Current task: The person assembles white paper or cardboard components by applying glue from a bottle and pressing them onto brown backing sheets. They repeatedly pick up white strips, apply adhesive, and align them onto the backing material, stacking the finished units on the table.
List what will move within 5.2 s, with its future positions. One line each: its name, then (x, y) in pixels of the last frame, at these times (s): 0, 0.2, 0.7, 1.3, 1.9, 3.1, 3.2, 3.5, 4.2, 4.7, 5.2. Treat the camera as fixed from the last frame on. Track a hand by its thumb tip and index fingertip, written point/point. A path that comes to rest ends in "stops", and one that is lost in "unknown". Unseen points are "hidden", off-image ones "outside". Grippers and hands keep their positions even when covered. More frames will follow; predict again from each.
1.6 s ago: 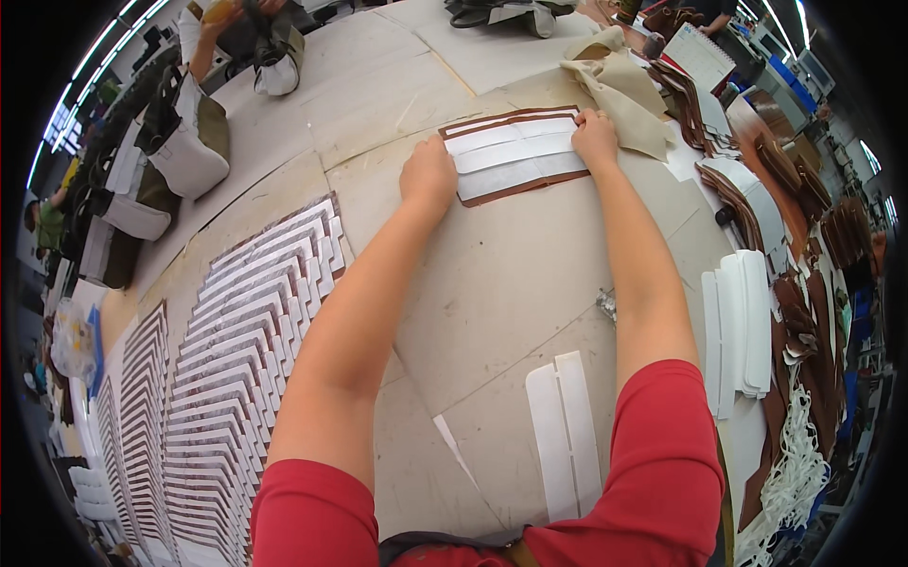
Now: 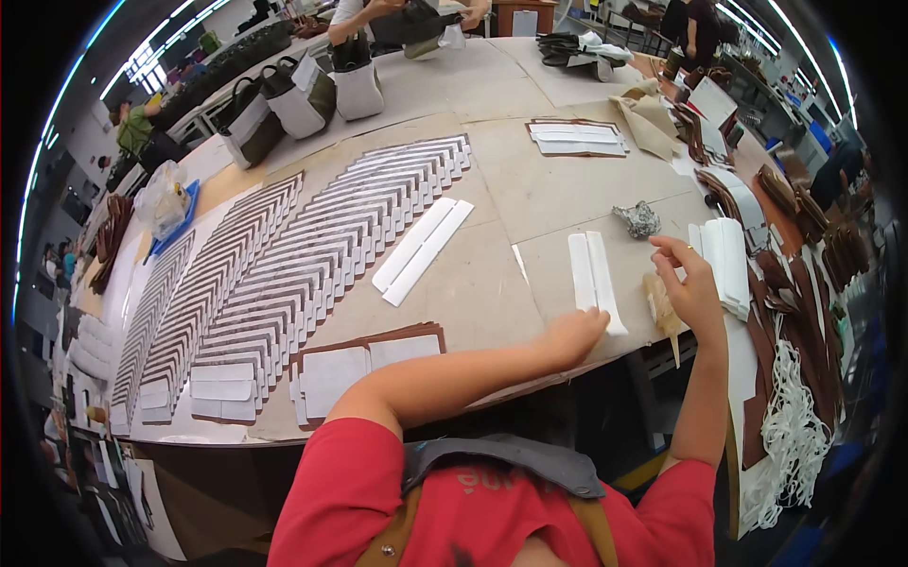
white slotted paper strip: (593, 281) (585, 268) (535, 231) (536, 249) (537, 247) (465, 219) (458, 233) (390, 277) (456, 301) (468, 331) (437, 308)
left hand: (594, 334)/(591, 330) (551, 279)/(547, 273) (498, 290)/(494, 287) (490, 306)/(487, 295) (491, 309)/(488, 296) (411, 303)/(398, 302) (401, 312)/(388, 311) (349, 360)/(333, 361) (371, 375)/(356, 375) (362, 353)/(349, 353) (337, 329)/(323, 327)
right hand: (659, 259)/(655, 241) (657, 228)/(652, 217) (629, 160)/(629, 163) (627, 150)/(629, 151) (628, 150)/(628, 150) outside outside outside outside outside outside

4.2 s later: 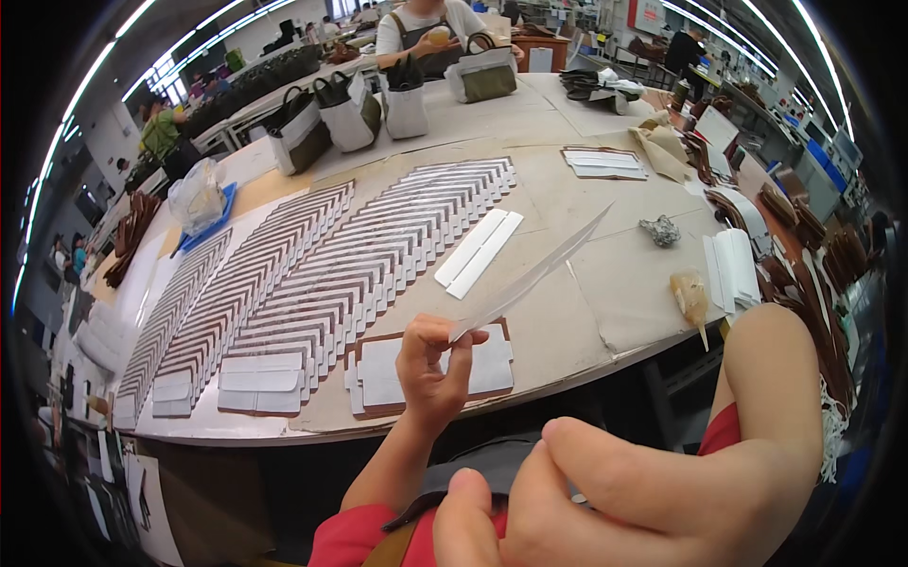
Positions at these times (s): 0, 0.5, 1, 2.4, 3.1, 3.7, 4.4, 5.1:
white slotted paper strip: (532, 278) (547, 309) (510, 286) (414, 250) (424, 319) (433, 371) (435, 364) (438, 362)
left hand: (467, 336)/(457, 332) (453, 319)/(442, 318) (424, 301)/(411, 297) (364, 305)/(354, 306) (362, 362)/(360, 353) (376, 398)/(369, 390) (371, 396)/(365, 384) (375, 391)/(376, 367)
right hand: (520, 529)/(458, 551) (624, 507)/(599, 514) (542, 461)/(540, 435) (568, 254)/(545, 236) (537, 305)/(531, 292) (498, 327)/(503, 307) (511, 368)/(506, 351) (514, 368)/(504, 353)

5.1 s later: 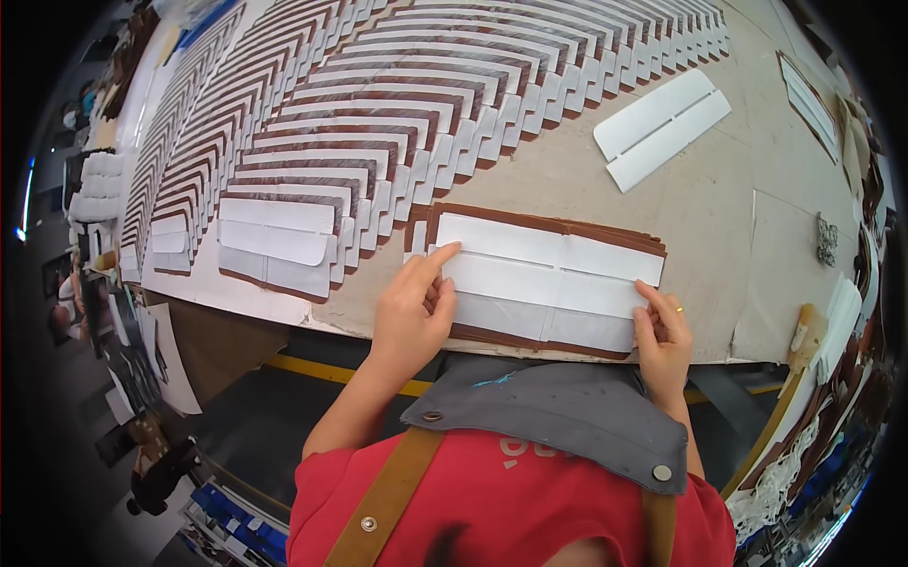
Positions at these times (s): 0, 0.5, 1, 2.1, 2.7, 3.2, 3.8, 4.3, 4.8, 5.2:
white slotted paper strip: (550, 268) (555, 250) (552, 222) (534, 263) (536, 265) (543, 263) (547, 259) (556, 263) (567, 265) (557, 263)
left hand: (447, 285)/(456, 249) (465, 264)/(474, 229) (467, 250)/(477, 214) (431, 277)/(443, 239) (432, 277)/(445, 239) (497, 284)/(512, 248) (495, 279)/(497, 243) (527, 237)/(538, 215) (553, 232)/(563, 209) (619, 326)/(649, 280)
right hand: (637, 313)/(636, 287) (644, 299)/(646, 268) (642, 267)/(645, 243) (630, 310)/(635, 278) (633, 309)/(637, 273) (598, 297)/(592, 268) (594, 241)/(596, 230) (604, 251)/(603, 250) (675, 259)/(681, 244) (663, 311)/(659, 280)

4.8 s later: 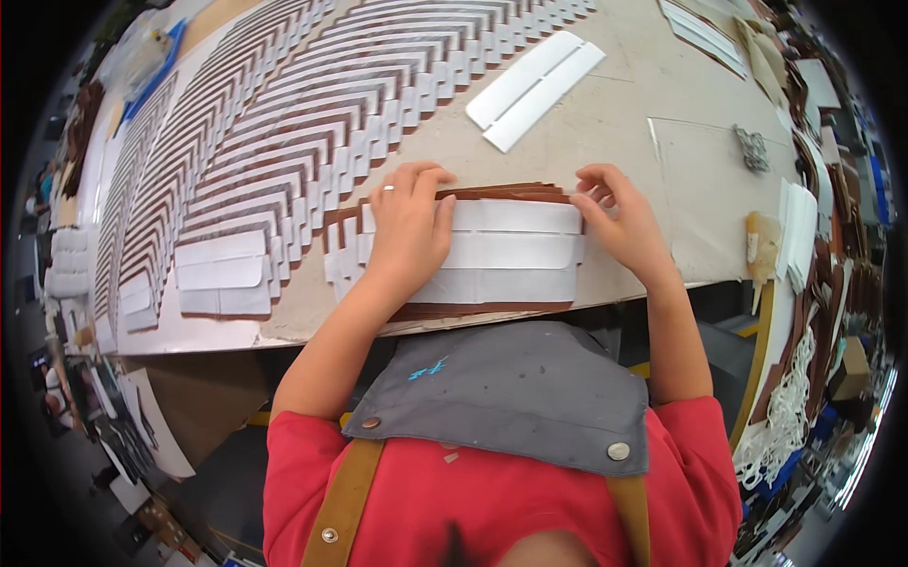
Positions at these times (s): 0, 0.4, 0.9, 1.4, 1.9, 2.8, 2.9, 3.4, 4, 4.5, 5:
brown backing panel with white lining: (475, 255) (467, 256) (467, 256) (467, 256) (472, 253) (482, 236) (484, 235) (512, 223) (628, 134) (693, 47) (685, 48)
white slotted paper strip: (475, 234) (465, 235) (465, 235) (465, 235) (471, 232) (485, 217) (486, 216) (515, 206) (634, 120) (697, 38) (687, 38)
left hand: (452, 205)/(455, 182) (546, 280)/(561, 228) (533, 283)/(533, 219) (433, 261)/(396, 211) (404, 243)/(379, 198) (370, 203)/(354, 176) (375, 204)/(358, 178) (406, 188)/(387, 161) (543, 71)/(527, 40) (649, 7)/outside (646, 10)/outside
right hand: (579, 200)/(582, 185) (589, 257)/(571, 225) (595, 260)/(561, 227) (588, 243)/(551, 217) (496, 200)/(494, 195) (586, 214)/(582, 192) (590, 213)/(587, 195) (615, 199)/(611, 196) (706, 146)/(703, 147) (738, 57)/(744, 61) (726, 56)/(733, 59)

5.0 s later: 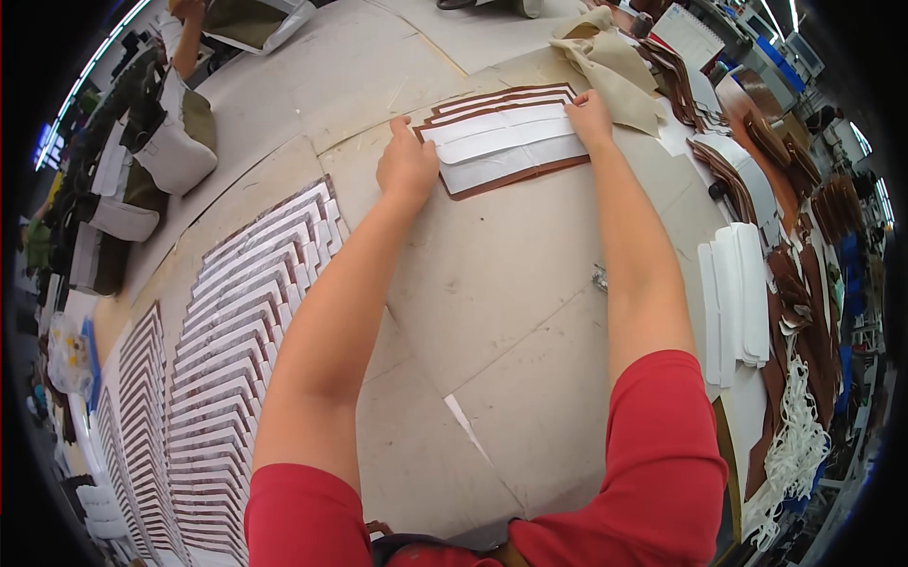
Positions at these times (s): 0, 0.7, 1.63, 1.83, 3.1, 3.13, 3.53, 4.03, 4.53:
white slotted paper strip: hidden hidden (334, 393) (327, 402) (323, 544) (316, 547) (418, 480) (429, 514) (429, 514)
white slotted paper strip: hidden hidden hidden hidden (533, 402) (543, 401) (551, 433) (504, 482) outside
white slotted paper strip: hidden hidden hidden hidden hidden hidden (525, 463) (527, 526) (542, 447)
left hand: (428, 145)/(403, 123) (432, 143)/(408, 127) (319, 419)/(288, 385) (319, 414)/(300, 391) (303, 523)/(300, 513) (298, 526)/(294, 517) (403, 489)/(381, 458) (460, 491)/(441, 475) outside
right hand: (566, 107)/(576, 103) (579, 112)/(578, 100) (490, 460)/(487, 441) (378, 477)/(378, 455) (562, 420)/(570, 427) (569, 416)/(577, 424) (553, 439)/(556, 432) (528, 506)/(531, 492) (564, 416)/(563, 412)

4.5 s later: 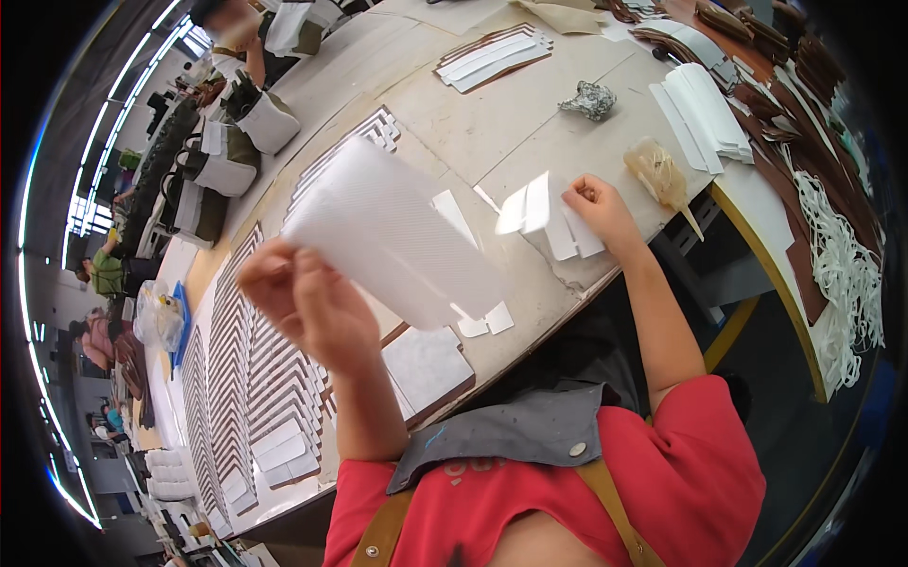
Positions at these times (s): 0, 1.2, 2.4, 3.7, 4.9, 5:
white slotted paper strip: (393, 234) (517, 239) stops
yellowish glue squeeze bottle: (657, 174) (644, 171) (661, 105) (638, 80) (629, 87) (627, 88)
crumpled grey rag: (589, 101) (589, 101) (590, 100) (556, 77) (579, 115) (583, 120)
left hand: (304, 256)/(274, 261) (448, 271)/(446, 262) (567, 113)/(549, 111) (532, 83)/(541, 82) (573, 110)/(562, 112) (574, 110)/(565, 117)
right hand: (566, 195)/(566, 197) (645, 149)/(659, 143) (692, 103)/(654, 90) (643, 77)/(630, 75) (640, 79)/(622, 84) (638, 79)/(621, 84)

